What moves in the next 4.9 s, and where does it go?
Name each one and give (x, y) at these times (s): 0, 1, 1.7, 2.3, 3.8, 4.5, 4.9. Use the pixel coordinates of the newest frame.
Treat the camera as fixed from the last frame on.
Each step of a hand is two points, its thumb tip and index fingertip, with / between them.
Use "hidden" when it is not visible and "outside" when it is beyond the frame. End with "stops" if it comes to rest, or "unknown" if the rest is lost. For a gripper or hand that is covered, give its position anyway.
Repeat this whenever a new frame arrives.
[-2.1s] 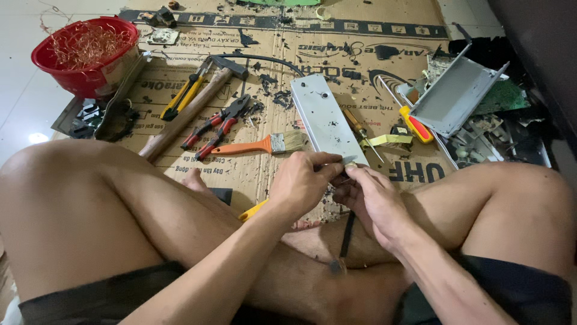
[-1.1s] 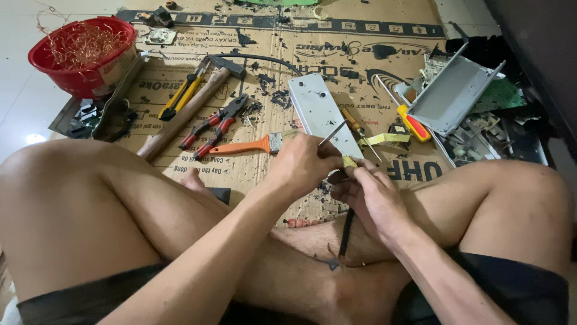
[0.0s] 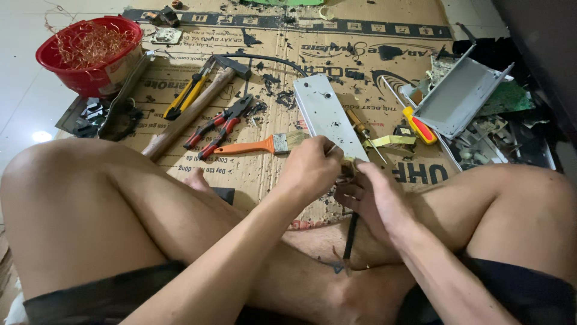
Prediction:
yellow-handled knife: (314, 165) (326, 157) (325, 158) (305, 169) hidden (307, 153) (290, 169)
short piece of yellow tape: (348, 162) (357, 159) (351, 157) (345, 156) (327, 145) hidden hidden
left hand: (342, 157)/(342, 159) (351, 147)/(352, 156) (343, 162)/(336, 169) (357, 164)/(340, 157) (327, 152)/(330, 155) (345, 146)/(326, 144) (344, 140)/(320, 145)
right hand: (358, 168)/(345, 162) (367, 157)/(345, 166) (365, 168)/(358, 175) (360, 165)/(348, 156) (353, 171)/(350, 172) (363, 167)/(347, 158) (372, 167)/(356, 167)

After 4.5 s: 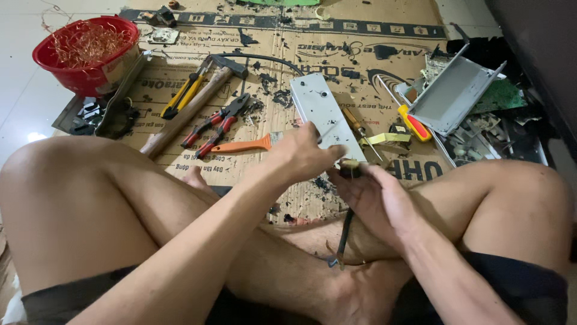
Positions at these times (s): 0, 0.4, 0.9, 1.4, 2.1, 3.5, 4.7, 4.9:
yellow-handled knife: (304, 151) (287, 166) (291, 181) (294, 178) (293, 180) (311, 162) (290, 155) (285, 150)
small yellow-taped transformer coil: (350, 168) (354, 164) (353, 164) (353, 162) (357, 159) (350, 169) (354, 181) (351, 182)
strand of copper wire: hidden hidden hidden hidden hidden (347, 164) (334, 157) (331, 159)
left hand: (342, 143)/(322, 142) (340, 136)/(317, 142) (339, 166)/(337, 165) (340, 165)/(344, 159) (341, 165)/(350, 159) (343, 165)/(348, 158) (322, 148)/(326, 149) (316, 143)/(320, 140)
right hand: (359, 164)/(344, 155) (369, 164)/(352, 164) (360, 158)/(350, 154) (361, 158)/(356, 154) (364, 158)/(357, 151) (359, 164)/(344, 164) (365, 182)/(354, 162) (362, 177)/(351, 165)

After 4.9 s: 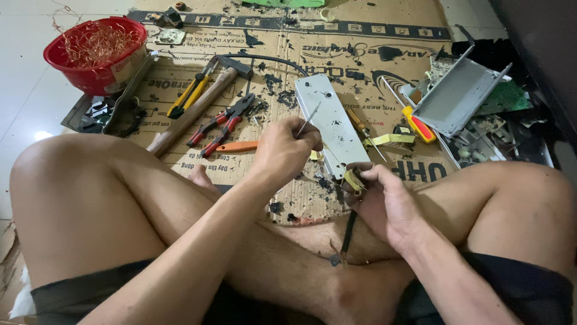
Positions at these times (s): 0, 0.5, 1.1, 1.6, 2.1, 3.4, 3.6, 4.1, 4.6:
yellow-handled knife: (289, 149) (283, 153) (304, 168) (309, 168) (308, 156) (278, 149) (307, 152) (312, 153) (276, 166)
small yellow-taped transformer coil: (355, 181) (369, 183) (368, 193) (372, 192) (374, 191) (363, 181) (360, 172) (356, 171) (372, 175)
strand of copper wire: (335, 159) (336, 154) (363, 170) (359, 183) (357, 170) (333, 155) (350, 170) (347, 166) hidden
left hand: (321, 142)/(324, 140) (313, 134)/(316, 133) (342, 146)/(340, 151) (355, 151)/(347, 158) (343, 159)/(341, 166) (307, 145)/(307, 149) (347, 146)/(321, 141) (347, 158)/(343, 163) (311, 134)/(318, 139)
right hand: (365, 176)/(355, 164) (370, 171)/(355, 170) (355, 161)/(342, 171) (368, 164)/(358, 172) (365, 164)/(364, 171) (370, 184)/(362, 167) (364, 178)/(364, 164) (362, 168)/(353, 154) (379, 173)/(371, 166)

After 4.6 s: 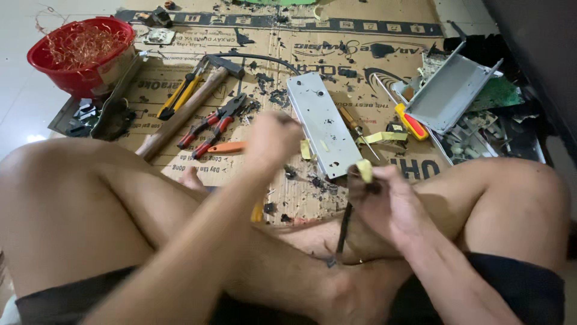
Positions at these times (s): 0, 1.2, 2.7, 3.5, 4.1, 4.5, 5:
yellow-handled knife: (268, 167) hidden (305, 183) (315, 184) (316, 179) (302, 180) (299, 182)
small yellow-taped transformer coil: (365, 173) (280, 205) (347, 163) (347, 165) (348, 165) (349, 164) (340, 167)
left hand: (303, 133)/(310, 139) (155, 89)/(161, 92) (333, 166)/(339, 153) (332, 171)/(341, 157) (334, 172)/(341, 159) (341, 162)/(345, 154) (326, 164)/(332, 161)
right hand: (372, 171)/(363, 165) (286, 198)/(277, 198) (357, 167)/(350, 159) (356, 167)/(354, 162) (348, 162)/(346, 158) (352, 161)/(354, 157) (348, 168)/(347, 162)

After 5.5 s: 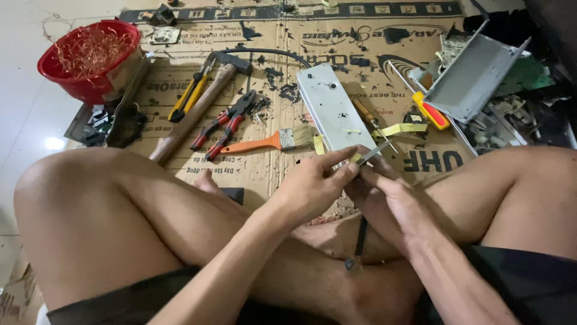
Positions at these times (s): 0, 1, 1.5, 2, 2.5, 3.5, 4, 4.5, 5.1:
yellow-handled knife: (334, 181) (334, 184) (333, 179) (308, 161) (322, 173) (333, 184) stops
left hand: (353, 168)/(357, 152) (351, 169)/(356, 157) (347, 170)/(350, 152) (324, 144)/(322, 150) (338, 155)/(344, 156) (347, 172)/(354, 156) (350, 173)/(349, 152) (350, 170)/(353, 152) (351, 177)/(358, 151)
right hand: (358, 163)/(355, 146) (364, 160)/(360, 153) (366, 161)/(359, 150) (357, 166)/(358, 148) (346, 172)/(349, 152) (361, 165)/(353, 145) stops

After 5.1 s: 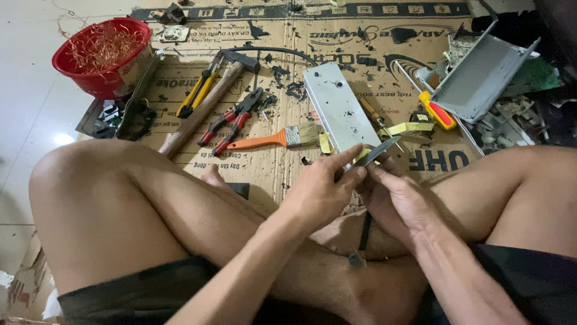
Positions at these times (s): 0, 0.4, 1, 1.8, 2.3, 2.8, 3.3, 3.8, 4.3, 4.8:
yellow-handled knife: (340, 176) (338, 176) (312, 157) (344, 179) (344, 182) (343, 185) (337, 204) (344, 210) (349, 197) (346, 206)
small yellow-taped transformer coil: (363, 157) (367, 158) (369, 155) (373, 160) (367, 157) (367, 162) (365, 164) (369, 168) stops
left hand: (355, 172)/(362, 146) (354, 166)/(361, 152) (335, 148)/(337, 135) (359, 171)/(365, 156) (357, 154)/(358, 139) (361, 168)/(359, 157) (350, 165)/(355, 156) (365, 176)/(364, 161) (365, 180)/(361, 164) (364, 180)/(361, 165)
right hand: (365, 161)/(363, 145) (363, 158)/(367, 148) (375, 161)/(377, 154) (372, 164)/(365, 152) (368, 152)/(368, 145) (364, 163)/(357, 162) (367, 169)/(367, 149) (354, 179)/(353, 165) (350, 178)/(350, 170) (362, 179)/(361, 188)

